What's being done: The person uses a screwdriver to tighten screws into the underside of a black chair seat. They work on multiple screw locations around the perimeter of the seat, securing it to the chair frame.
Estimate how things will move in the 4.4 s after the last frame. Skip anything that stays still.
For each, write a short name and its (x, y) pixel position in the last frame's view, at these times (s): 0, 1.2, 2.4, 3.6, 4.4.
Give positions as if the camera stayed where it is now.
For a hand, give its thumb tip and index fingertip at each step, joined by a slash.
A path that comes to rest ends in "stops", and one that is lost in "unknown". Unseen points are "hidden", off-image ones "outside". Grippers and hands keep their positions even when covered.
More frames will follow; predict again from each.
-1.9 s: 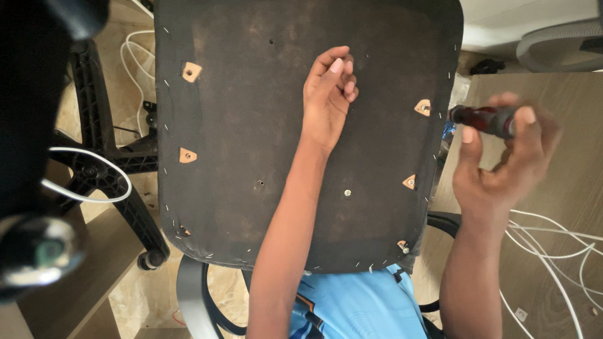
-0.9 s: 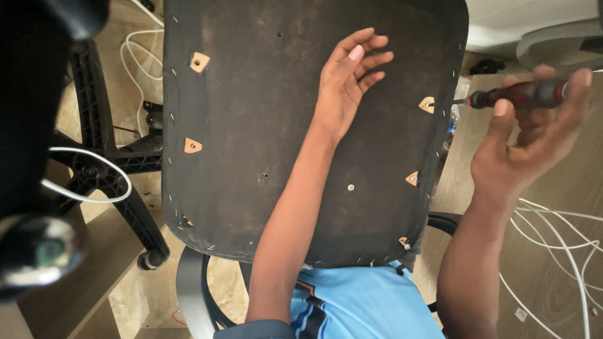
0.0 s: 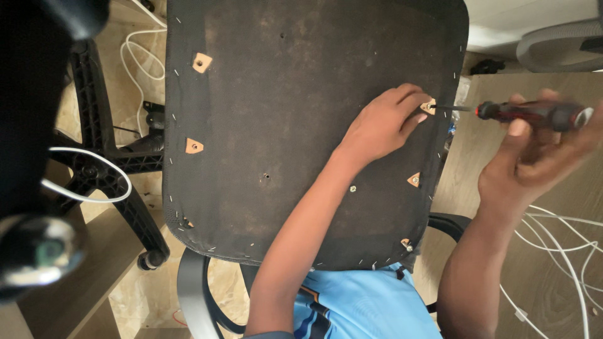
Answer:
red and black screwdriver: (516, 113) (506, 109) (486, 123) (503, 118) (508, 150)
left hand: (421, 117)/(427, 98) (431, 108)/(437, 95) (430, 118)/(439, 91) (428, 117)/(434, 97) (422, 115)/(434, 98)
right hand: (510, 137)/(584, 120) (498, 131)/(561, 110) (471, 131)/(524, 121) (498, 127)/(565, 122) (492, 133)/(537, 120)

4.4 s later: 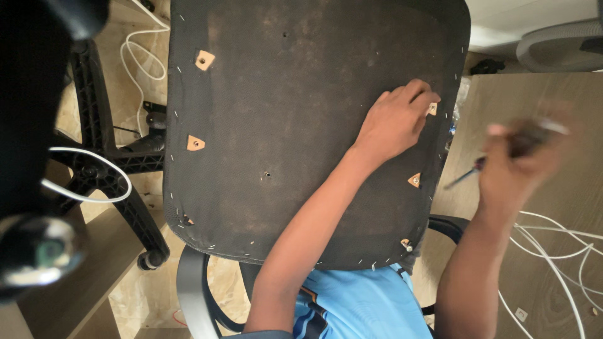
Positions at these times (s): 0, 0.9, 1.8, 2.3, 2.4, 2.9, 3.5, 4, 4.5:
red and black screwdriver: (509, 151) (463, 140) (516, 123) (519, 111) (521, 112) (517, 108) (519, 101) (508, 97) (506, 94)
left hand: (423, 115)/(435, 97) (446, 123)/(445, 109) (425, 123)/(435, 111) (431, 114)/(436, 111) (433, 115)/(438, 111) (436, 117)/(437, 111) stops
right hand: (493, 134)/(538, 121) (447, 128)/(451, 128) (523, 134)/(578, 120) (529, 120)/(581, 111) (537, 115)/(590, 112) (527, 112)/(583, 98) (530, 107)/(585, 88) (503, 110)/(566, 87) (517, 96)/(568, 75)

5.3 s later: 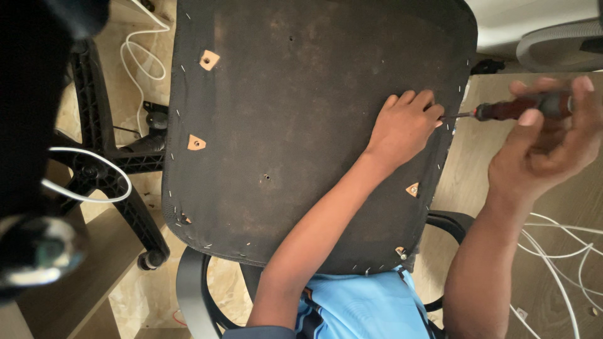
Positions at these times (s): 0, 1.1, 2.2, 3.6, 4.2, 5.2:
left hand: (437, 124)/(436, 116) (436, 121)/(440, 114) (433, 119)/(436, 112) (428, 116)/(434, 114) (435, 120)/(435, 113) (438, 122)/(433, 111)
right hand: (524, 117)/(571, 94) (539, 117)/(579, 98) (531, 117)/(582, 96) (529, 119)/(579, 110) (537, 120)/(584, 108) (535, 122)/(575, 110)

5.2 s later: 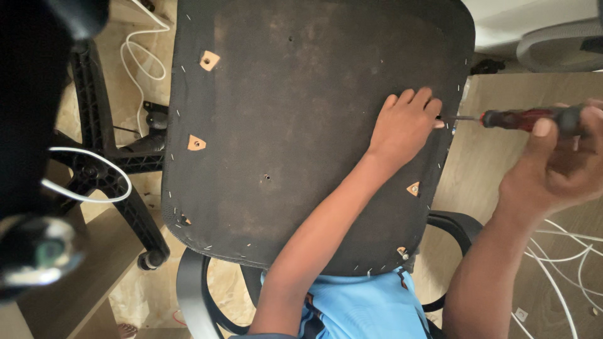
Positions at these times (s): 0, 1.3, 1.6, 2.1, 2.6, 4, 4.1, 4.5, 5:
left hand: (438, 123)/(434, 112) (425, 118)/(441, 106) (425, 119)/(442, 102) (424, 120)/(440, 105) (425, 120)/(439, 105) (426, 120)/(440, 108) (426, 121)/(440, 108) (423, 120)/(443, 114) (433, 123)/(439, 114)
right hand: (537, 124)/(577, 112) (537, 135)/(588, 120) (537, 132)/(588, 119) (553, 128)/(584, 118) (534, 134)/(586, 119) (534, 138)/(589, 121) (540, 142)/(586, 123) (540, 139)/(577, 120) (529, 138)/(577, 129)

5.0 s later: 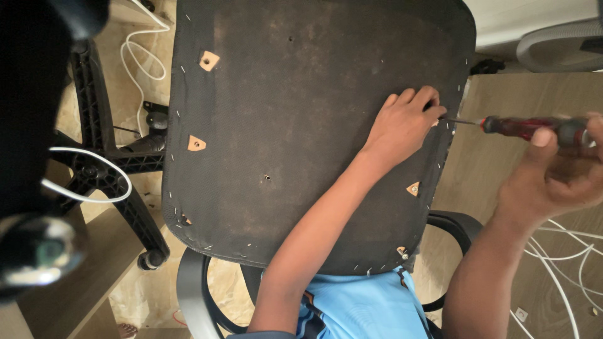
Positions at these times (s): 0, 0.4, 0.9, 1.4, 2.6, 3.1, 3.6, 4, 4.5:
red and black screwdriver: (523, 128) (524, 127) (525, 122) (522, 120) (522, 128) (518, 126) (506, 122) (512, 125) (525, 128)
right hand: (530, 136)/(577, 127) (535, 138)/(585, 131) (535, 136)/(593, 123) (532, 134)/(593, 125) (531, 141)/(576, 125) (530, 133)/(571, 120) (495, 138)/(555, 126) (511, 139)/(574, 129) (537, 143)/(582, 126)

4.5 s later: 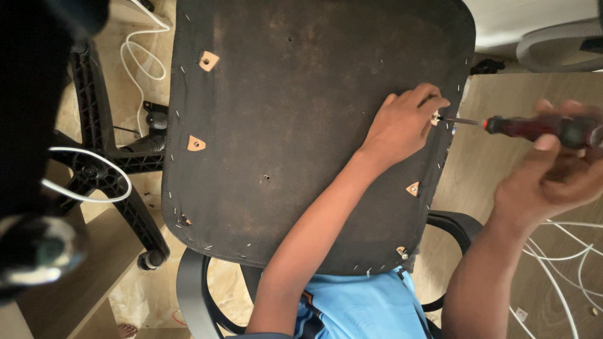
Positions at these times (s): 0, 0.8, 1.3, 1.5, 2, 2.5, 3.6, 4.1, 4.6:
left hand: (427, 121)/(444, 103) (429, 111)/(443, 97) (425, 94)/(437, 87) (416, 79)/(422, 67) (382, 60)/(392, 49) (373, 57)/(386, 45) (411, 69)/(416, 58) stops

